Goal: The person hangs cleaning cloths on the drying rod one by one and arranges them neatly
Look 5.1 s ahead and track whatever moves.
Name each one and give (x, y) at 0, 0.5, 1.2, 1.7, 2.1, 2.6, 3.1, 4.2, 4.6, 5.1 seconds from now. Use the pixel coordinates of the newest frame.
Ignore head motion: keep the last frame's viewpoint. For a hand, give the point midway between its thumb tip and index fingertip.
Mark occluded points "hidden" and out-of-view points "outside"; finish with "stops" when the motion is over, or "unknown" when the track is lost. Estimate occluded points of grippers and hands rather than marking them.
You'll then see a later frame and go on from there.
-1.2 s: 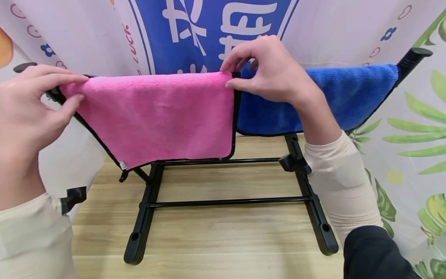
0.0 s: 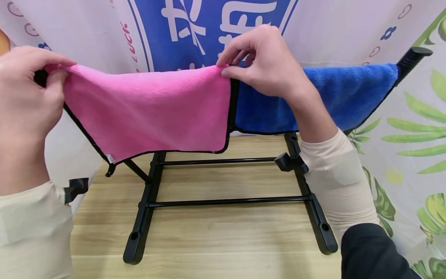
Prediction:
pink cleaning cloth with black trim: (151, 111) (149, 99) (150, 113) (149, 111) (149, 111) (148, 112) (148, 112) (143, 109) stops
left hand: (59, 61) (60, 46) (73, 56) (68, 66) (60, 80) (55, 94) (56, 99) (45, 82) (51, 95) (48, 93)
right hand: (214, 68) (215, 52) (216, 56) (217, 71) (219, 99) (224, 103) (223, 104) (221, 92) (224, 102) (226, 93)

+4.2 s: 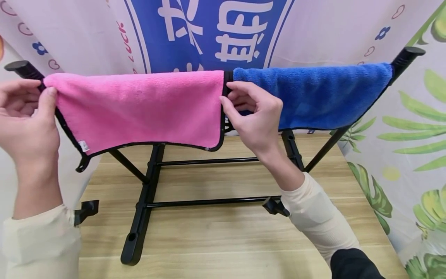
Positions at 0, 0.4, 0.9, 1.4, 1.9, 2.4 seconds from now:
left hand: (39, 82) (46, 95) (42, 93) (39, 87) (47, 93) unknown
right hand: (218, 92) (222, 101) (223, 93) (221, 86) (220, 91) unknown

